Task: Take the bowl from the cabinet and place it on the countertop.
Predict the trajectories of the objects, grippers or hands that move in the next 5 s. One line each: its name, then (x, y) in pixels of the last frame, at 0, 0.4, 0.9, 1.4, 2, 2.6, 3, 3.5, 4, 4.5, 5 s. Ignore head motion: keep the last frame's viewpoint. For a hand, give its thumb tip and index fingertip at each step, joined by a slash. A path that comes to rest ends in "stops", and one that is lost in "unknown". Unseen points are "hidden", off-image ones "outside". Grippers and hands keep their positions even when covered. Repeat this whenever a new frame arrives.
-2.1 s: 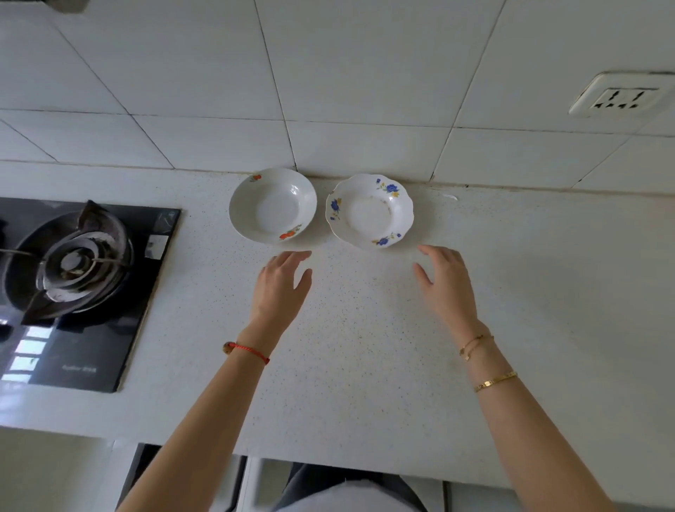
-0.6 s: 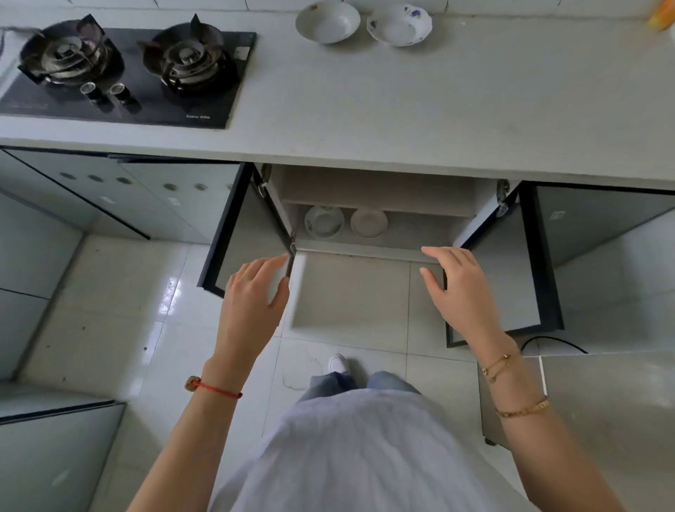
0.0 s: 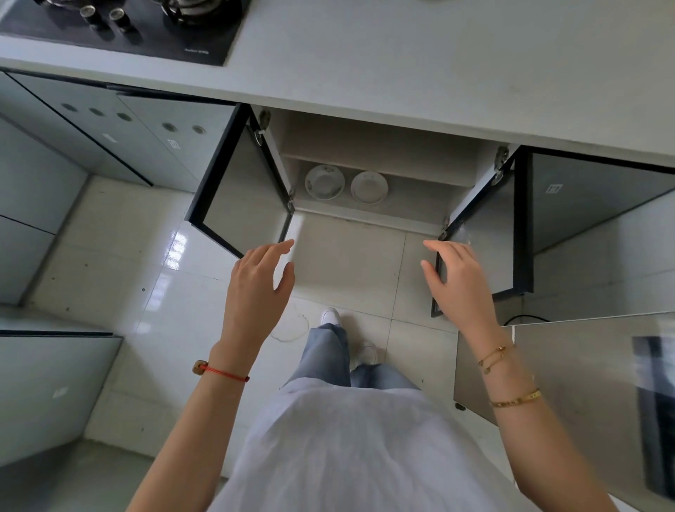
white bowl with small pink flowers: (369, 187) (369, 187) (369, 187) (369, 187) (369, 187) (367, 189) (365, 193) (356, 202) (346, 201) (345, 176) (390, 125)
left hand: (289, 265)/(289, 245) (287, 220)/(288, 203) (305, 181)/(309, 171) (335, 192)/(336, 183) (349, 196)/(347, 191) (354, 195)/(350, 190) (353, 203)/(351, 197) (343, 212)/(343, 203) (331, 218)/(328, 205) (319, 206)/(318, 191) (349, 164)/(347, 144)
right hand: (426, 261)/(428, 243) (420, 220)/(423, 205) (399, 188)/(400, 179) (393, 198)/(396, 192) (385, 201)/(388, 196) (380, 195)/(385, 192) (378, 201)/(382, 198) (370, 211)/(372, 203) (367, 219)/(370, 208) (375, 206)/(380, 192) (423, 162)/(430, 140)

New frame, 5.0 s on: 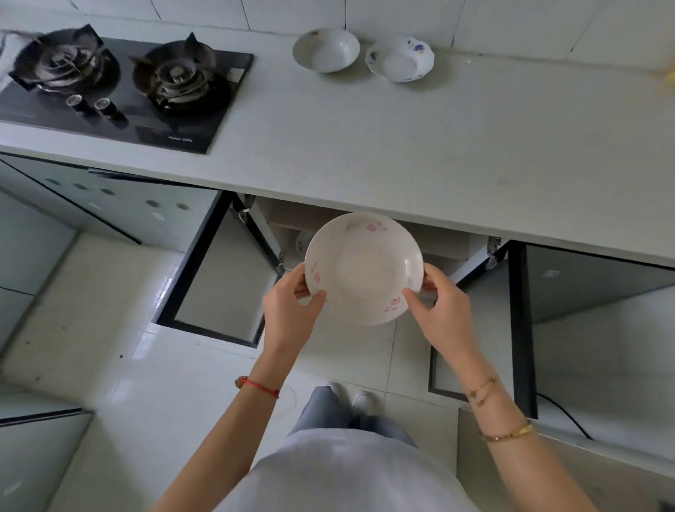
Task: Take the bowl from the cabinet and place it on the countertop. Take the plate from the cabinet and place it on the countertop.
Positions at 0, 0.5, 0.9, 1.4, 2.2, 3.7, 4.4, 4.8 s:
white bowl with small pink flowers: (364, 268) (357, 178) (327, 98) (310, 87) (308, 100) stops
left hand: (322, 293)/(320, 271) (319, 200)/(316, 177) (296, 113)/(295, 93) (283, 102)/(284, 88) (282, 112)/(283, 101) (257, 156)/(255, 139) (197, 340)/(198, 317) (204, 396)/(203, 369)
right hand: (404, 291)/(411, 266) (394, 197)/(399, 178) (356, 116)/(360, 101) (334, 97)/(338, 91) (329, 107)/(337, 101) (371, 146)/(373, 129) (354, 321)/(356, 299) (368, 366)/(370, 342)

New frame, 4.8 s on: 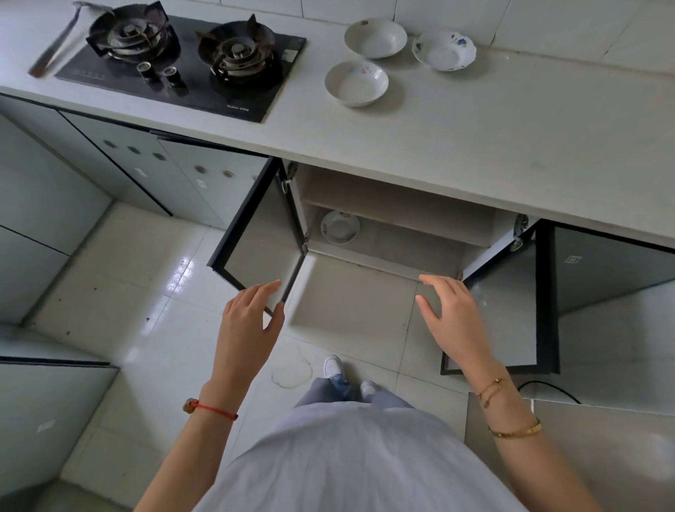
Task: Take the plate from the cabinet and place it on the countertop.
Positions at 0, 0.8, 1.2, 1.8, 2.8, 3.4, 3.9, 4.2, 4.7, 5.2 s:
white plate with pink and dark floral rim: (341, 226) (341, 226) (341, 226) (341, 226) (341, 226) (337, 229) (337, 243) (335, 244) (329, 244) (340, 237)
left hand: (279, 306)/(279, 285) (263, 283)/(261, 264) (268, 226)/(269, 214) (301, 226)/(299, 220) (324, 233)/(319, 228) (325, 236)/(323, 232) (325, 250)/(324, 244) (323, 254)/(321, 248) (313, 261)/(309, 252) (315, 260)/(309, 248)
right hand: (420, 297)/(421, 279) (384, 263)/(385, 248) (366, 225)/(367, 215) (355, 229)/(357, 224) (354, 234)/(357, 231) (352, 234)/(355, 231) (353, 250)/(355, 245) (353, 251)/(354, 245) (351, 258)/(354, 250) (368, 254)/(373, 246)

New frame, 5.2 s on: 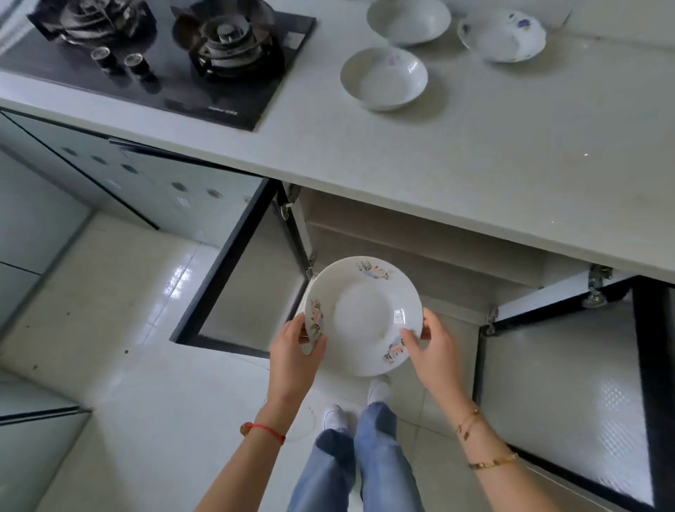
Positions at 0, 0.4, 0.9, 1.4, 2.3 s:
white plate with pink and dark floral rim: (364, 316) (454, 341) (559, 275) (539, 130) (509, 68)
left hand: (325, 338)/(317, 318) (387, 358)/(377, 330) (462, 298)/(452, 267) (466, 162)/(458, 144) (459, 109)/(456, 103)
right hand: (402, 330)/(408, 317) (492, 361)/(499, 344) (577, 304)/(594, 286) (559, 174)/(571, 162) (530, 109)/(535, 104)

